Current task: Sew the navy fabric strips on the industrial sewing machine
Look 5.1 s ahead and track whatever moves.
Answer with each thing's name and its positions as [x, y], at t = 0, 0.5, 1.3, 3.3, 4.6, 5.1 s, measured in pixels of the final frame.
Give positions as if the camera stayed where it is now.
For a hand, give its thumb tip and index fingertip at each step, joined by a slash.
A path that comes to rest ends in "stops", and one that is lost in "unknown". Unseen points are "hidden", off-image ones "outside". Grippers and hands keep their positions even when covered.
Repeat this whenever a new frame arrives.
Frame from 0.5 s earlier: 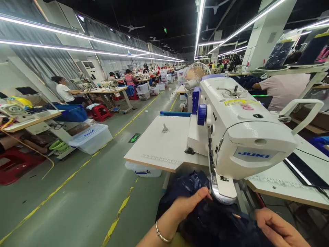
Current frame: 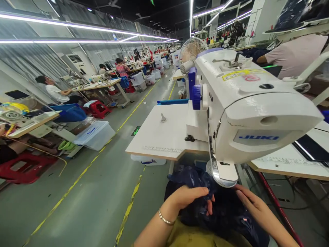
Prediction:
navy patterned fabric: [213, 204] [216, 207] [218, 214] [218, 195] stops
left hand: [208, 190]/[213, 202] [229, 218]/[215, 231] [220, 203]/[219, 213] unknown
right hand: [237, 194]/[229, 188] [227, 200]/[217, 192] [236, 205]/[233, 200] [239, 160]/[235, 161] [226, 161]/[224, 150] [239, 163]/[236, 161]

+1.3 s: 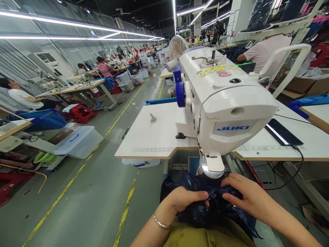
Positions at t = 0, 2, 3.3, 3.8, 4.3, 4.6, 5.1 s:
navy patterned fabric: [208, 204] [207, 187] [205, 187] [207, 186] [206, 186] [206, 186] [201, 186]
right hand: [224, 194]/[221, 190] [224, 152]/[221, 153] [213, 154]/[211, 144] [224, 154]/[222, 153] [225, 154]/[223, 155] [225, 155]/[220, 151] [225, 155]/[220, 152]

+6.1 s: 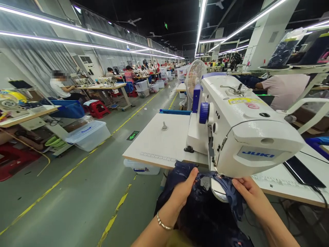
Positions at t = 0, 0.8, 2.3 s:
navy patterned fabric: [203, 207] [218, 219] [216, 210]
left hand: [196, 168]/[199, 177] [196, 179]/[199, 187] [212, 185]/[211, 187]
right hand: [233, 178]/[228, 174] [273, 232]/[267, 228] [234, 185]/[232, 185]

